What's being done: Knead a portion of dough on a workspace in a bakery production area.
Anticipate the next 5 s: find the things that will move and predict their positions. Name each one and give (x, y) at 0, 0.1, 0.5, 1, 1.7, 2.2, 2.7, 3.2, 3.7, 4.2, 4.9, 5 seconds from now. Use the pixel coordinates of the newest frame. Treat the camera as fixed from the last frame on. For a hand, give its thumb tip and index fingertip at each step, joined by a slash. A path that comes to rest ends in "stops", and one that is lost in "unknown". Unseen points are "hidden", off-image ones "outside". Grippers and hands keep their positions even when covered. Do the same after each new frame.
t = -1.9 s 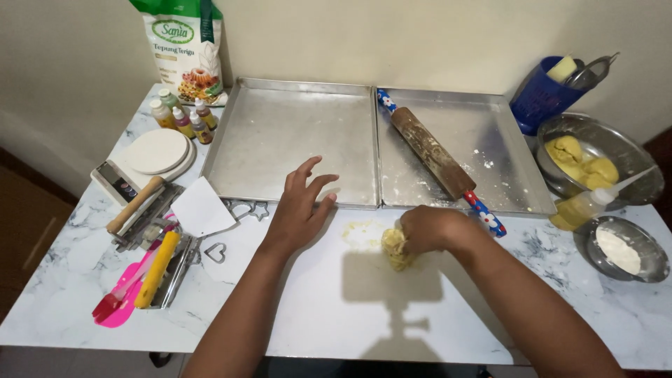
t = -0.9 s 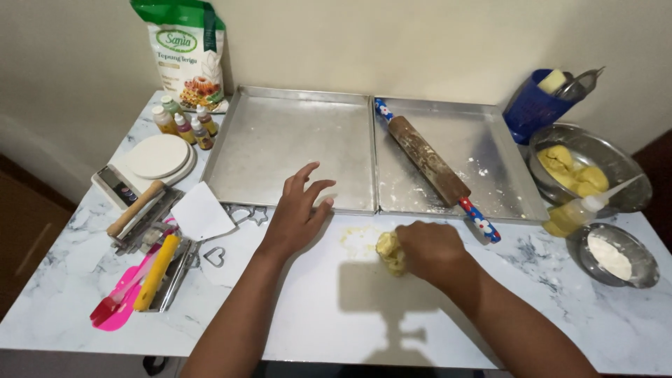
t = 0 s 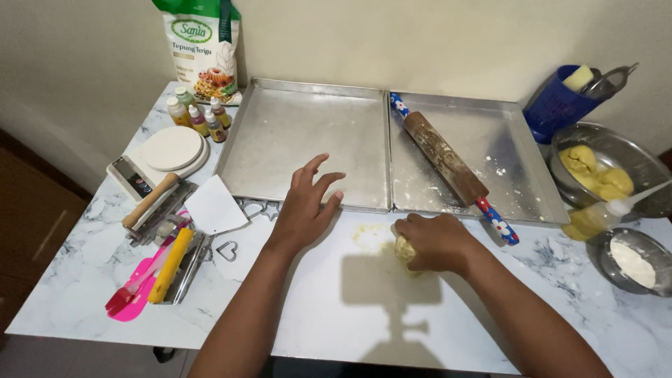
yellow dough portion: (407, 253) (411, 255) (438, 254) (435, 261) (396, 251) (363, 230) (365, 256) (371, 230) (355, 247) (363, 257) (363, 245) (365, 243)
left hand: (341, 193)/(343, 176) (341, 193)/(344, 177) (343, 195)/(346, 178) (343, 198)/(345, 180) (338, 194)/(340, 175) (328, 184)/(328, 167) stops
right hand: (415, 267)/(400, 229) (421, 267)/(406, 237) (451, 267)/(432, 238) (450, 262)/(432, 244) (406, 252)/(394, 239) (367, 223)/(362, 224) (368, 255)/(366, 255) (375, 226)/(367, 230) (346, 245)/(347, 251) (392, 276)/(371, 274) (372, 252)/(361, 234) (379, 253)/(378, 239)

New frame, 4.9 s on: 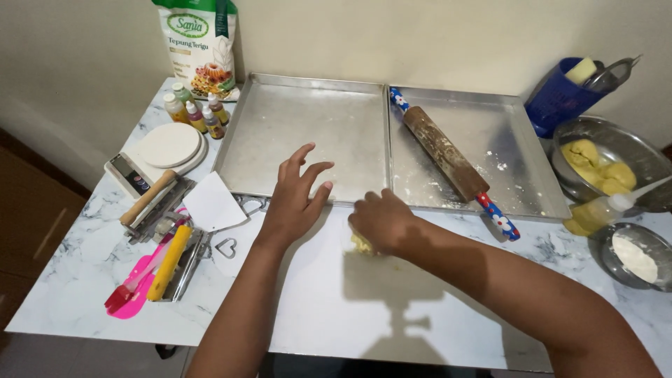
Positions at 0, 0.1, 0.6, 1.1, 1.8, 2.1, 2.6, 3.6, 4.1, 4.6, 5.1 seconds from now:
yellow dough portion: (364, 243) (367, 241) (370, 242) (366, 247) (366, 244) (365, 252) (367, 255) (408, 257) (398, 252) (390, 248) (389, 248)
right hand: (374, 250)/(362, 232) (381, 251)/(379, 236) (384, 252)/(370, 234) (382, 232)/(368, 240) (378, 236)/(358, 215) (370, 254)/(358, 237) (377, 268)/(361, 240) (419, 262)/(393, 244) (400, 240)/(393, 237) (389, 229)/(391, 236) (392, 227)/(391, 235)

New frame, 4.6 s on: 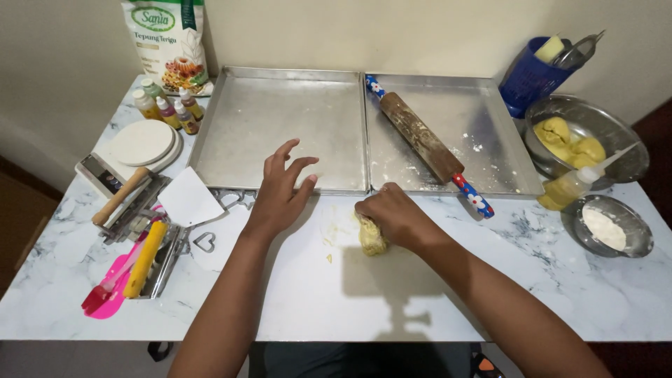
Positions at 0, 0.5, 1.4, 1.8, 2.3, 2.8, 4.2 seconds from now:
yellow dough portion: (371, 234) (369, 235) (378, 232) (380, 231) (372, 229) (359, 242) (351, 228)
right hand: (369, 216)/(371, 223) (371, 214)/(371, 222) (399, 245)/(387, 213) (394, 246)/(387, 209) (389, 239)/(376, 208) (362, 250)/(352, 227) (371, 228)/(362, 223)

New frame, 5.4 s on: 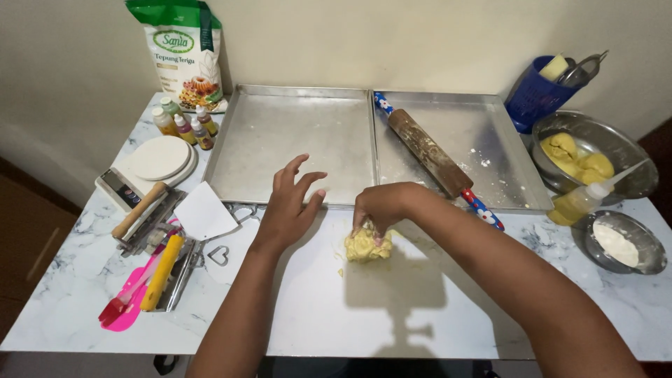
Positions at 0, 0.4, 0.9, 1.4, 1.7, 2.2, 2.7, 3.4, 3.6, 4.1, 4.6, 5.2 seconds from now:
yellow dough portion: (368, 245) (364, 247) (359, 248) (358, 248) (359, 246) (362, 244) (359, 245) (349, 249) stops
right hand: (381, 247)/(349, 239) (373, 244)/(355, 233) (365, 232)/(352, 234) (356, 227)/(350, 232) (369, 235)/(354, 230) (380, 227)/(356, 225) (355, 259)/(362, 235) (360, 244)/(352, 233) (358, 240)/(351, 237) (360, 260)/(347, 228) (339, 275)/(350, 232) (345, 271)/(351, 236)

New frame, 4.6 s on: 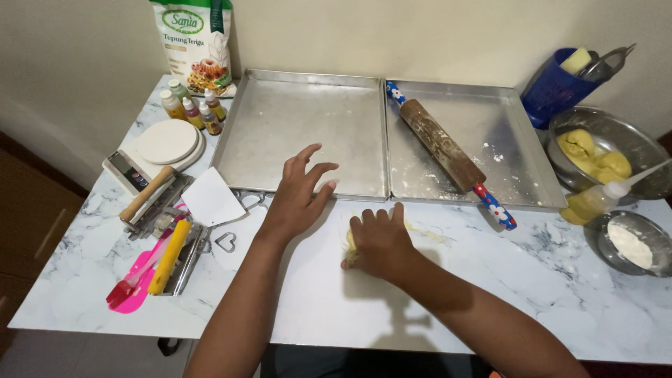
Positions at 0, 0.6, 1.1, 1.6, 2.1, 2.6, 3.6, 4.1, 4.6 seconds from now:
yellow dough portion: (359, 243) (358, 243) (358, 250) (359, 248) (412, 233) (407, 243) (377, 250) (368, 253) (362, 249)
right hand: (347, 268)/(359, 224) (354, 264)/(360, 229) (353, 270)/(362, 232) (371, 261)/(355, 233) (427, 244)/(410, 225) (432, 252)/(418, 232) (388, 263)/(369, 236) (371, 235)/(363, 233) (378, 234)/(376, 241)

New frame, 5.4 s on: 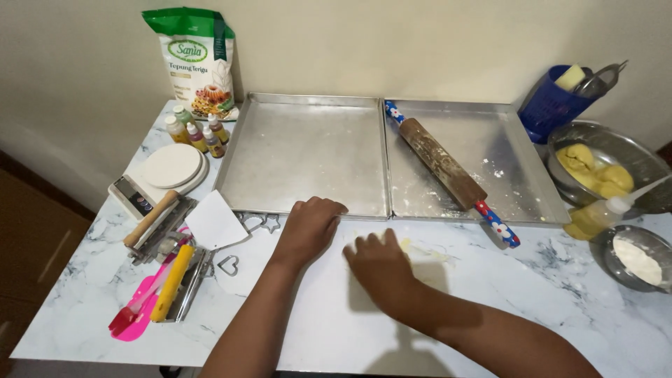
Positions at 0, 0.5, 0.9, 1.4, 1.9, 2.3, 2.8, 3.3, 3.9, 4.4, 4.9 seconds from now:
yellow dough portion: (397, 249) (393, 259) (398, 255) (396, 265) (439, 271) (440, 273) (425, 267) (422, 263) (417, 264) (418, 266) (417, 272)
right hand: (369, 261)/(363, 251) (363, 274)/(357, 272) (364, 273)/(354, 272) (388, 258)/(383, 256) (453, 276)/(423, 255) (453, 268)/(431, 257) (438, 269)/(422, 251) (446, 274)/(419, 240) (443, 256)/(423, 248) (433, 257)/(401, 244) (432, 275)/(401, 259)

